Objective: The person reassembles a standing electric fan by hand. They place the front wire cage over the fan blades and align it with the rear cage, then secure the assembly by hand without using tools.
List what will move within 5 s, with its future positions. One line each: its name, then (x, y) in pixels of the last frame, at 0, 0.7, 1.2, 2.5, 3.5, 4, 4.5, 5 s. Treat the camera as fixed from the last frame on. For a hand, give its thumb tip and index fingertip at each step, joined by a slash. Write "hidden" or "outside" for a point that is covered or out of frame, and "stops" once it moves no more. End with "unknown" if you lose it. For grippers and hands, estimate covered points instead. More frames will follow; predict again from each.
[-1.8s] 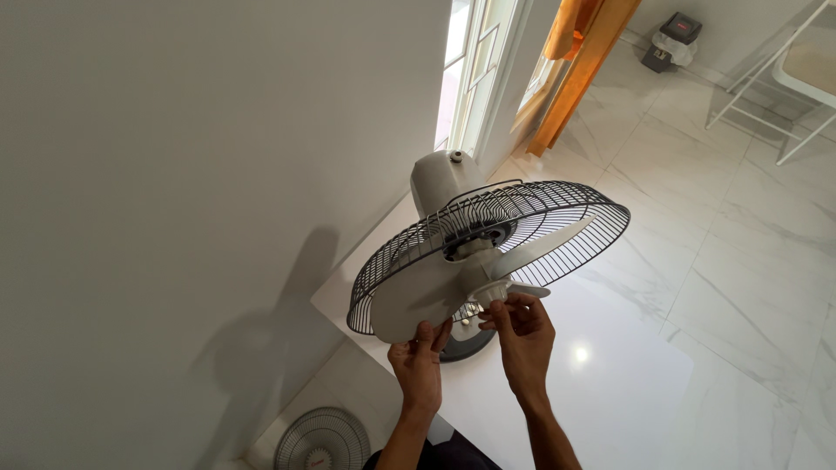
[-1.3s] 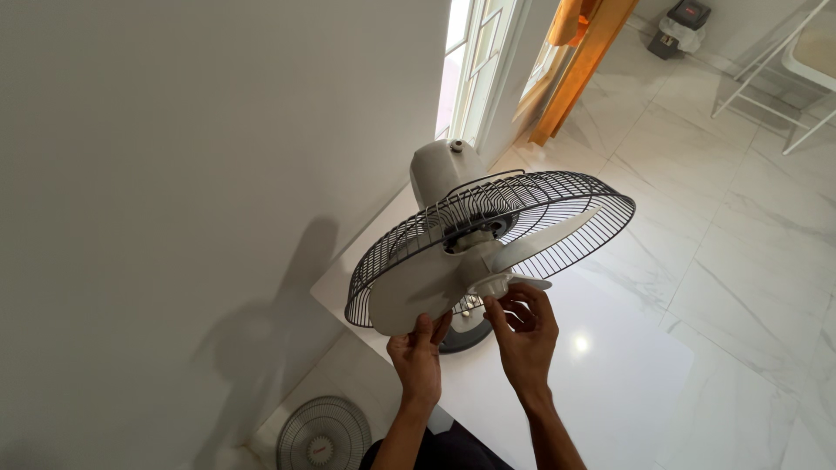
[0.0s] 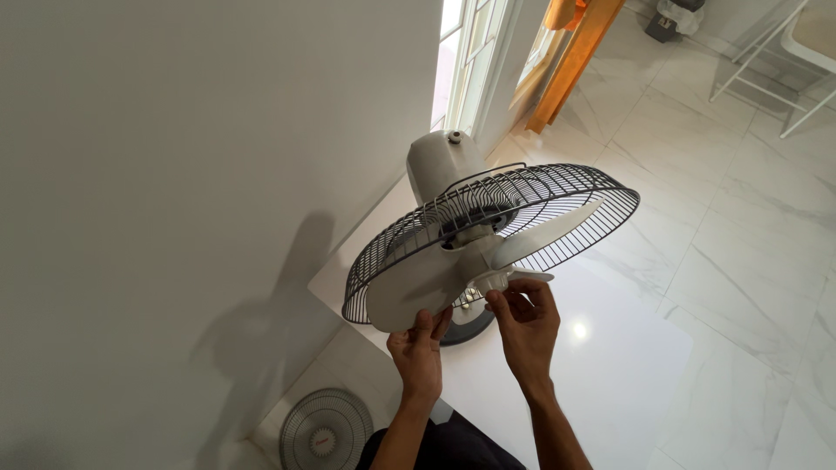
right hand: (491, 293)/(505, 283) (493, 297)/(510, 279) (492, 295)/(498, 278) (513, 282)/(499, 282) (490, 294)/(504, 277) (484, 298)/(497, 278) (503, 297)/(516, 273) (496, 296)/(506, 280)

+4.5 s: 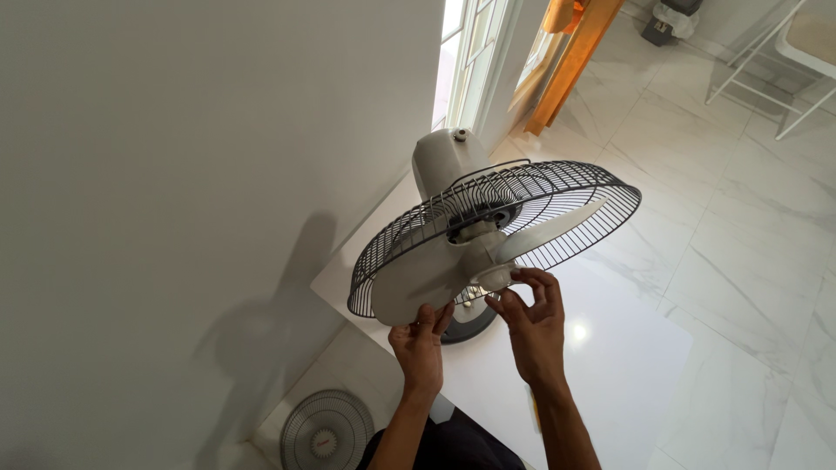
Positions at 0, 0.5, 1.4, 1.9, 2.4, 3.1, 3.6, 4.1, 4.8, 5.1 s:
left hand: (426, 307)/(432, 298) (427, 307)/(434, 297) (430, 305)/(437, 297) (434, 302)/(439, 293) (443, 301)/(445, 291) (445, 302)/(447, 289) (430, 298)/(438, 290) (427, 296)/(436, 286) (428, 288)/(432, 277) (427, 285)/(431, 275)
right hand: (504, 295)/(518, 271) (498, 293)/(508, 277) (496, 299)/(487, 282) (513, 292)/(531, 276) (532, 274)/(502, 284) (518, 274)/(514, 270) (482, 282)/(508, 269) (488, 279)/(510, 273) (480, 283)/(493, 260) (483, 285)/(487, 267)

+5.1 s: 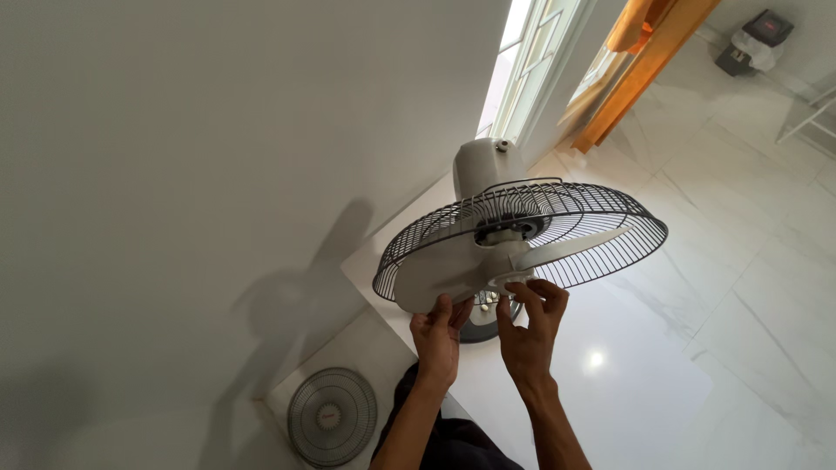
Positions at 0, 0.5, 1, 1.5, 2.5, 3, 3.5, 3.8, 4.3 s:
white plastic blade nut: (511, 285) (509, 288) (507, 286) (506, 288) (507, 286) (507, 286) (506, 287) (503, 285) (490, 281)
right hand: (500, 303)/(506, 286) (495, 305)/(536, 286) (491, 297)/(515, 285) (489, 300)/(529, 282) (497, 302)/(512, 283) (506, 290)/(524, 284) (499, 293)/(522, 281) (488, 295)/(510, 281) (477, 293)/(490, 278)

